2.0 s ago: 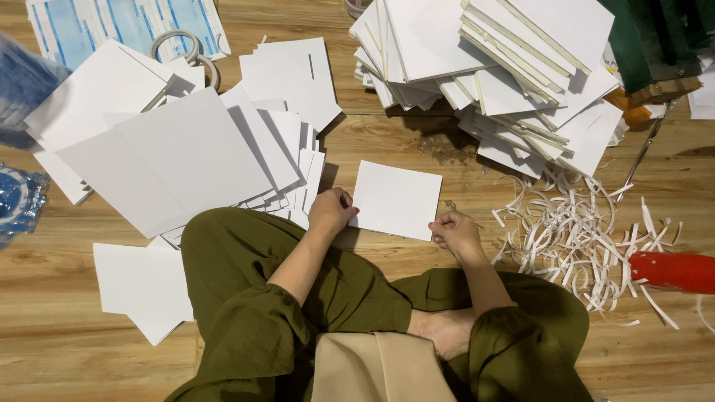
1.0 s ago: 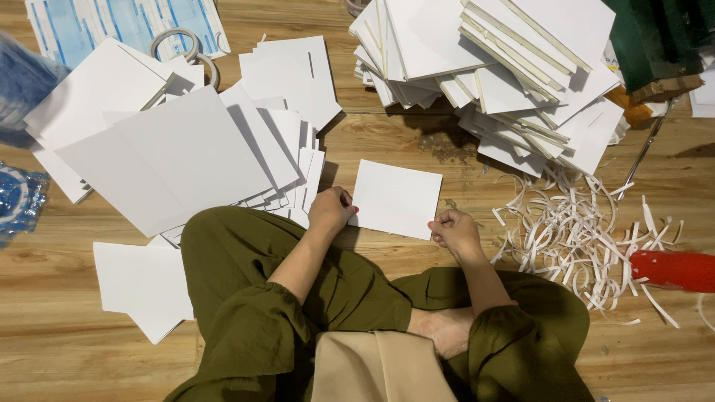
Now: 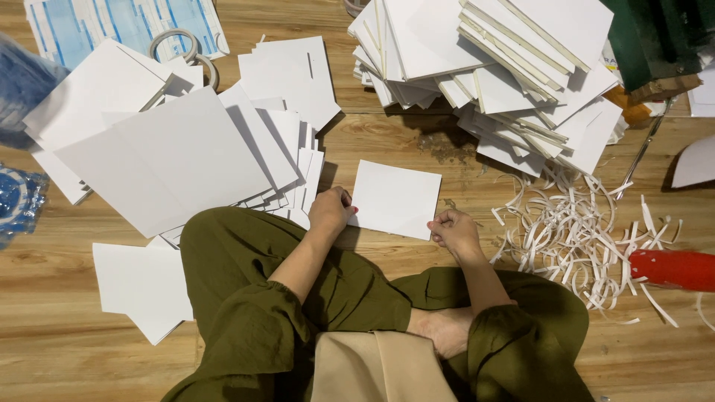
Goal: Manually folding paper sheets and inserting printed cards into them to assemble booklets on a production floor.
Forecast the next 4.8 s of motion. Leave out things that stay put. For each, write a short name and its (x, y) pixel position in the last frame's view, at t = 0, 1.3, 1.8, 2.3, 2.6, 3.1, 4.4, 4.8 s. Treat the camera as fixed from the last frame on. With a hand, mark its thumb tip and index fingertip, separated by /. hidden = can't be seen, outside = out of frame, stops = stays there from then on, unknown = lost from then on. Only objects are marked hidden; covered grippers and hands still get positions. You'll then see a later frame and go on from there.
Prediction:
blank white folded paper sheet: (394, 199) (393, 199) (394, 199) (397, 198) (401, 197) (402, 196) (443, 205) (455, 214)
left hand: (352, 210)/(348, 207) (352, 211)/(347, 208) (352, 211)/(348, 208) (353, 210)/(348, 207) (357, 210)/(352, 208) (360, 209)/(355, 211) (374, 189)/(377, 219) (377, 192)/(376, 221)
right hand: (431, 225)/(435, 224) (429, 224)/(436, 225) (429, 225)/(436, 225) (429, 226)/(436, 225) (432, 226)/(437, 226) (432, 224)/(438, 221) (433, 238)/(443, 258) (442, 247)/(440, 264)

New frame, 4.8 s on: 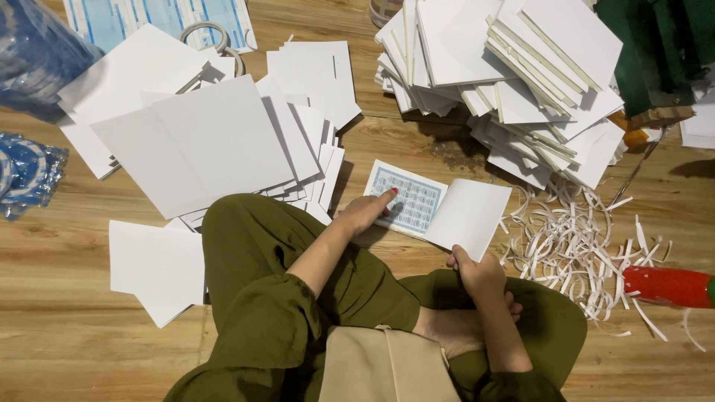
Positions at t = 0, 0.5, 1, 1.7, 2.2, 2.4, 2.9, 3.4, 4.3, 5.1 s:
blank white folded paper sheet: (469, 218) (505, 226) (475, 228) (427, 226) (440, 193) (437, 194) (432, 196) (433, 194) (446, 196) (431, 197)
blue-bordered printed card: (404, 200) (408, 201) (385, 173) stops
left hand: (398, 190)/(392, 219) (401, 192)/(390, 218) (422, 246)/(428, 195) (450, 188)/(449, 167) (395, 203)/(394, 202) (392, 202)/(390, 200) (388, 201)/(385, 200) (392, 203)/(388, 201) (401, 200)/(396, 194) (388, 204)/(382, 200)
right hand: (454, 248)/(452, 264) (499, 256)/(494, 267) (498, 248)/(494, 266) (462, 207)/(464, 200) (482, 227)/(477, 227) (474, 232)/(471, 230) (471, 233)/(471, 232) (473, 227)/(480, 222) (469, 230)/(470, 220) (461, 229)/(460, 223)

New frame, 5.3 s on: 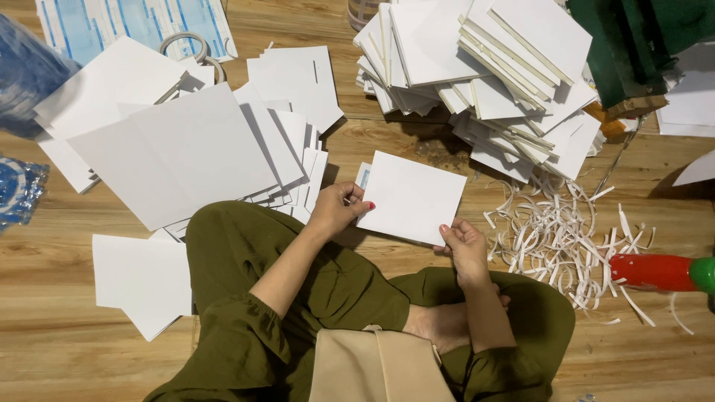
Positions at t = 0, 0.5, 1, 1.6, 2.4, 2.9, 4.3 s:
blank white folded paper sheet: (411, 199) (406, 197) (409, 193) (408, 190) (403, 175) (421, 186) (388, 217)
left hand: (371, 207)/(365, 204) (368, 203)/(364, 201) (368, 206)/(364, 199) (366, 204)/(363, 197) (375, 207)/(373, 197) (378, 194)/(362, 159) (349, 222)/(344, 216)
right hand: (446, 228)/(445, 224) (443, 225)/(445, 222) (448, 224)/(448, 218) (449, 226)/(450, 218) (425, 226)/(438, 208) (449, 220)/(445, 214) (423, 238)/(425, 237)

